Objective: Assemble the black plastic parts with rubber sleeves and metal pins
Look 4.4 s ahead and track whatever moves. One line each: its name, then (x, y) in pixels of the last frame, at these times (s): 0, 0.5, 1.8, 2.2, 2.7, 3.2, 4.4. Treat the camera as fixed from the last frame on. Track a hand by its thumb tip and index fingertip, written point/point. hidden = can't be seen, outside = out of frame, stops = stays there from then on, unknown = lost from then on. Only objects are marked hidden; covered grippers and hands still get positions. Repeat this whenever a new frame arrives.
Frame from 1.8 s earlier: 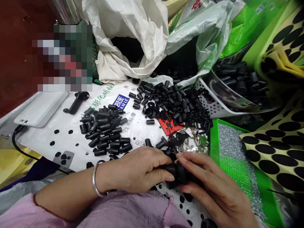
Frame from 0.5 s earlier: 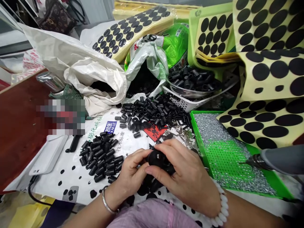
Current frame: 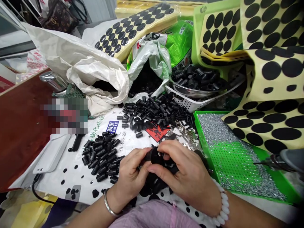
black flanged plastic part with sleeve and metal pin: (155, 156) (157, 168) (165, 166) (163, 164) (161, 169) (166, 167) (161, 165)
left hand: (149, 161)/(153, 151) (155, 175)/(159, 163) (160, 170)/(167, 155) (157, 169)/(162, 159) (156, 166)/(160, 169) (159, 169)/(163, 164) (157, 165)/(162, 167)
right hand: (153, 166)/(158, 153) (170, 169)/(160, 167) (174, 167)/(172, 168) (171, 164)/(170, 166) (177, 174)/(166, 173) (176, 170)/(171, 169) (174, 165)/(166, 163)

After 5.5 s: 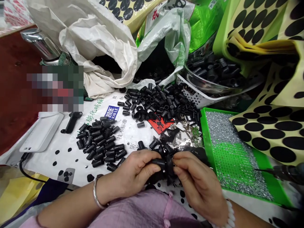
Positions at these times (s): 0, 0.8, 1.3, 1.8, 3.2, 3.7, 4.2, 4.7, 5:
black flanged plastic part with sleeve and metal pin: (166, 165) (165, 169) (164, 156) (163, 155) (163, 160) (165, 161) (170, 164) (163, 159) (147, 138)
left hand: (159, 167)/(163, 167) (163, 164)/(163, 166) (159, 156)/(161, 161) (158, 157)/(160, 161) (158, 160)/(163, 157) (159, 163)/(165, 161) (161, 170)/(166, 164) (157, 162)/(163, 154) (142, 143)/(148, 139)
right hand: (180, 169)/(174, 171) (179, 165)/(171, 161) (176, 156)/(169, 149) (174, 164)/(169, 152) (171, 177)/(164, 146) (179, 166)/(171, 159) (184, 169)/(177, 171) (176, 158)/(172, 161) (167, 145)/(162, 137)

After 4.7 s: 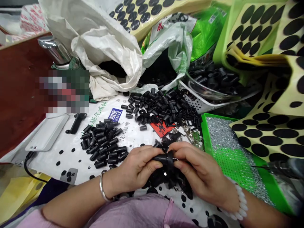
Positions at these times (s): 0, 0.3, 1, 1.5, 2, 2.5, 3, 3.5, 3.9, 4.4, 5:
black flanged plastic part with sleeve and metal pin: (166, 160) (152, 139) (165, 144) (154, 130) (153, 129) (144, 125) (147, 128) (138, 121) (141, 122) (141, 123) (145, 125)
left hand: (160, 163)/(166, 156) (147, 144)/(152, 141) (159, 157)/(183, 145) (150, 136)/(152, 122) (149, 133)/(150, 121) (139, 129)/(142, 116) (143, 131)/(146, 121) (136, 125)/(137, 116) (137, 125)/(139, 116) (140, 125)/(144, 119) (140, 126)/(143, 119)
right hand: (178, 160)/(175, 163) (171, 147)/(165, 139) (168, 153)/(164, 153) (161, 133)/(156, 134) (157, 133)/(155, 132) (149, 120)/(144, 134) (149, 133)/(150, 136) (140, 115)/(141, 131) (142, 120)/(143, 134) (146, 130)/(144, 125) (146, 133)/(149, 124)

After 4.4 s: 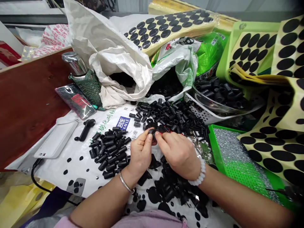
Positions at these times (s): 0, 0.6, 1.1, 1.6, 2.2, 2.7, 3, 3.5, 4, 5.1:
black flanged plastic part with sleeve and metal pin: (153, 134) (157, 136) (159, 137) (160, 138) (163, 140) (167, 145) (171, 146) (178, 150) (187, 155) (184, 169)
left hand: (152, 135)/(155, 129) (153, 136)/(155, 130) (155, 137)/(157, 130) (158, 141)/(160, 131) (158, 141)/(161, 132) (162, 146)/(166, 135) (165, 148)/(170, 136) (175, 159)/(169, 129) (186, 166)/(192, 156) (182, 172)/(188, 166)
right hand: (159, 141)/(155, 135) (159, 144)/(161, 134) (163, 145)/(162, 136) (166, 143)/(165, 146) (164, 147)/(165, 144) (170, 147)/(165, 154) (173, 154)/(171, 148) (179, 158)/(177, 147) (206, 169)/(203, 152) (198, 173)/(196, 178)

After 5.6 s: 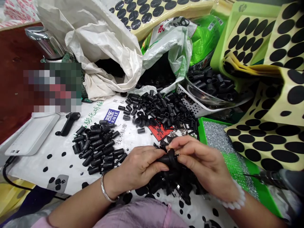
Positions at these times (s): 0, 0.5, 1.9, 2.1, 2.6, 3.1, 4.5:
black flanged plastic part with sleeve and metal pin: (169, 159) (165, 172) (165, 156) (164, 153) (168, 150) (189, 167) hidden
left hand: (168, 167)/(168, 159) (165, 168)/(168, 169) (161, 162)/(167, 154) (159, 159)/(165, 149) (164, 155)/(168, 146) (130, 145)/(132, 133) (125, 140)/(126, 133)
right hand: (181, 158)/(181, 165) (183, 180)/(171, 180) (173, 163)/(165, 148) (169, 158)/(164, 150) (169, 158)/(170, 134) (197, 165)/(192, 151) (158, 127)/(157, 123)

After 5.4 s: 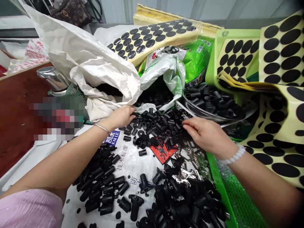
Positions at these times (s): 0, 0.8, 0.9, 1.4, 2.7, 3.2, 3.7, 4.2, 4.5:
round black plastic disc part: hidden (148, 137) (150, 140) (131, 157) (152, 190) (158, 193) (159, 190) (157, 208) (164, 215)
flat silver metal pin: hidden hidden hidden (185, 154) (172, 194) hidden hidden hidden (172, 202)
left hand: (134, 115)/(137, 111) (148, 141)/(149, 131) (150, 140)/(153, 131) (127, 153)/(137, 149) (160, 201)/(158, 175) (160, 201)/(165, 176) (161, 207)/(165, 179) (154, 207)/(162, 193) (163, 219)/(169, 199)
right hand: (185, 126)/(181, 125) (152, 142)/(147, 140) (149, 143)/(143, 137) (189, 157)/(190, 158) (187, 200)/(178, 196) (173, 218)/(164, 206) (161, 204)/(161, 197) (171, 221)/(158, 211) (177, 224)/(168, 219)

